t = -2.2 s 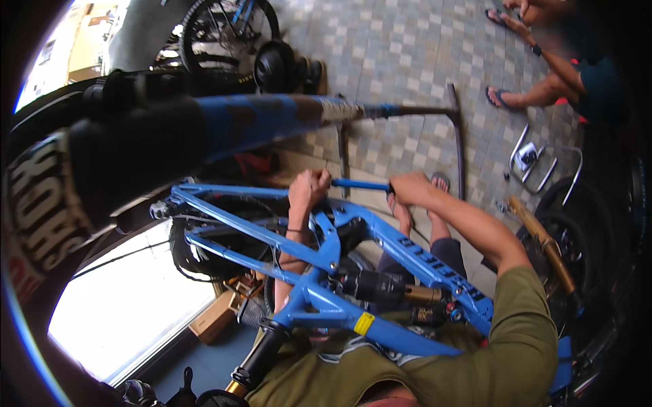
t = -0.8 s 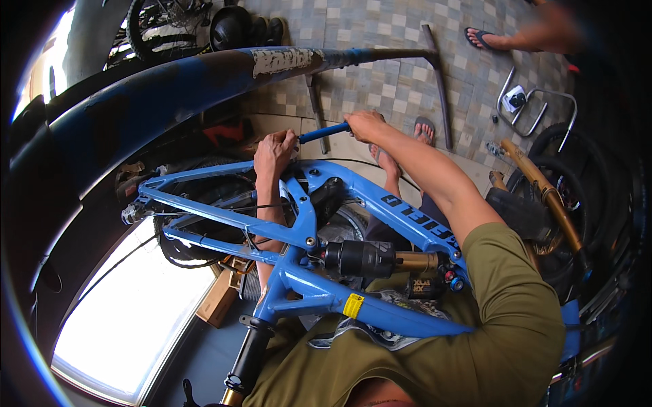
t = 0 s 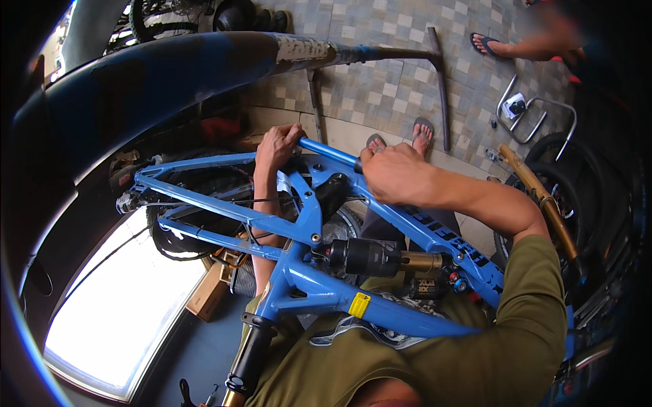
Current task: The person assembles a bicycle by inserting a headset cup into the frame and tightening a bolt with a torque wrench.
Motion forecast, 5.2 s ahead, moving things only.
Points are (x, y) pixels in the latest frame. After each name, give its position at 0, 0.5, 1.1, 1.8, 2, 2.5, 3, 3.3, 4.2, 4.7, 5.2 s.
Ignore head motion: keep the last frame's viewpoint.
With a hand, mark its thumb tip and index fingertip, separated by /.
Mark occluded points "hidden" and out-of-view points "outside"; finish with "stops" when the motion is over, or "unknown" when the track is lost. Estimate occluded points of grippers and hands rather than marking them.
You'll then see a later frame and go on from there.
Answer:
blue-handled torque wrench with socket: (329, 153) (326, 128) (328, 163) (343, 141) (340, 138) (329, 121) (334, 128) (335, 132) (342, 126) (341, 146) (343, 129)
left hand: (299, 125)/(298, 136) (293, 125)/(291, 134) (292, 126)/(296, 137) (302, 127)/(299, 125) (306, 134)/(299, 131) (305, 134)/(293, 126) (299, 138)/(293, 126) (300, 144)/(293, 131) (303, 140)/(290, 130) (297, 123)/(293, 131) (297, 125)/(288, 130)
right hand: (378, 176)/(378, 160) (360, 126)/(356, 120) (376, 200)/(383, 175) (386, 158)/(372, 137) (382, 151)/(369, 133) (353, 123)/(347, 119) (372, 137)/(369, 126) (375, 143)/(372, 132) (376, 141)/(375, 131) (393, 172)/(393, 151) (383, 138)/(382, 129)

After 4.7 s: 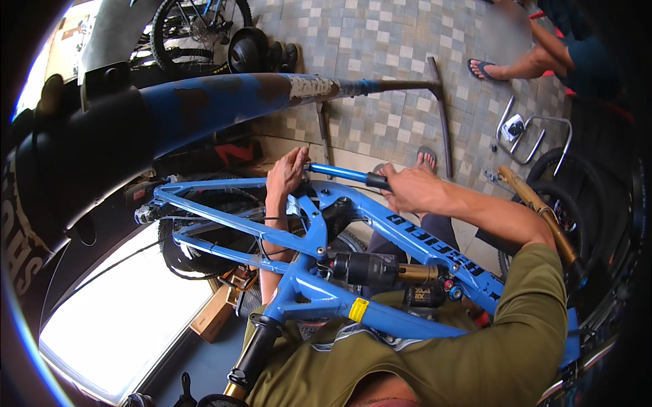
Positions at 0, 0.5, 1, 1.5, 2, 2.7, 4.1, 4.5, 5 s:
blue-handled torque wrench with socket: (344, 174) (347, 158) (344, 162) (338, 176) (335, 159) (330, 184) (337, 180) (338, 161) (345, 166)
right hand: (392, 197)/(392, 177) (384, 167)/(383, 158) (391, 168)/(389, 156) (388, 205)/(383, 185) (372, 159)/(369, 150) (383, 210)/(370, 179) (385, 200)/(383, 179) (371, 168)/(373, 161) (391, 175)/(393, 167)

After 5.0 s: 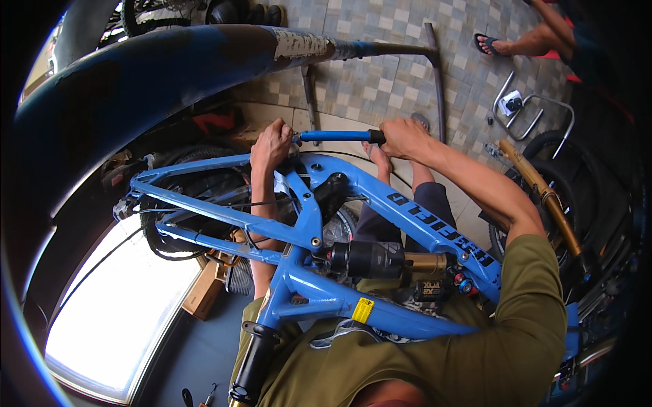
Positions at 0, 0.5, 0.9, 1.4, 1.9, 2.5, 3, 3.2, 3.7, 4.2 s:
blue-handled torque wrench with socket: (338, 135) (337, 141) (329, 128) (338, 130) (336, 132) (335, 126) (355, 92) (370, 83) (561, 159) hidden
left hand: (287, 125)/(281, 131) (286, 125)/(282, 132) (287, 122)/(281, 127) (286, 126)/(280, 131) (286, 125)/(279, 131) (305, 133)/(286, 131) (240, 156)/(229, 148) (267, 203)/(258, 196) (300, 206)/(299, 200) (334, 220)/(334, 215)
right hand: (389, 146)/(391, 137) (392, 152)/(395, 144) (368, 132)/(368, 126) (384, 142)/(389, 135) (388, 142)/(391, 134) (383, 133)/(384, 122) (416, 113)/(412, 99) (450, 101)/(451, 92) unknown

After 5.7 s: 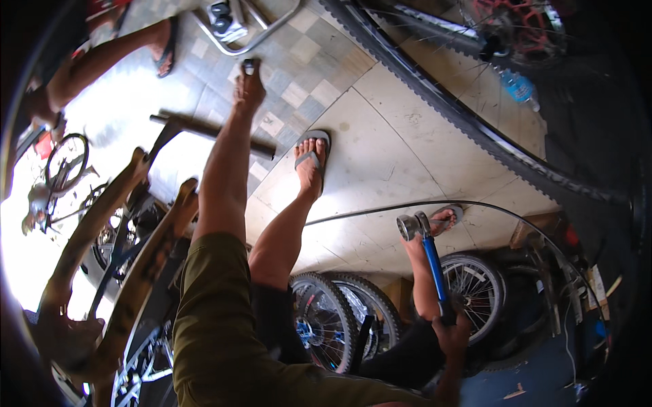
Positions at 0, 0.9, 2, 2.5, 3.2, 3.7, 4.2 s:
blue-handled torque wrench with socket: (435, 267) (539, 383) hidden hidden hidden hidden hidden
small dark metal socket: (249, 67) (561, 239) hidden hidden hidden hidden hidden
left hand: (247, 84)/(250, 64) (580, 360)/(595, 343) unknown
right hand: (434, 316)/(445, 298) outside/(494, 404) unknown

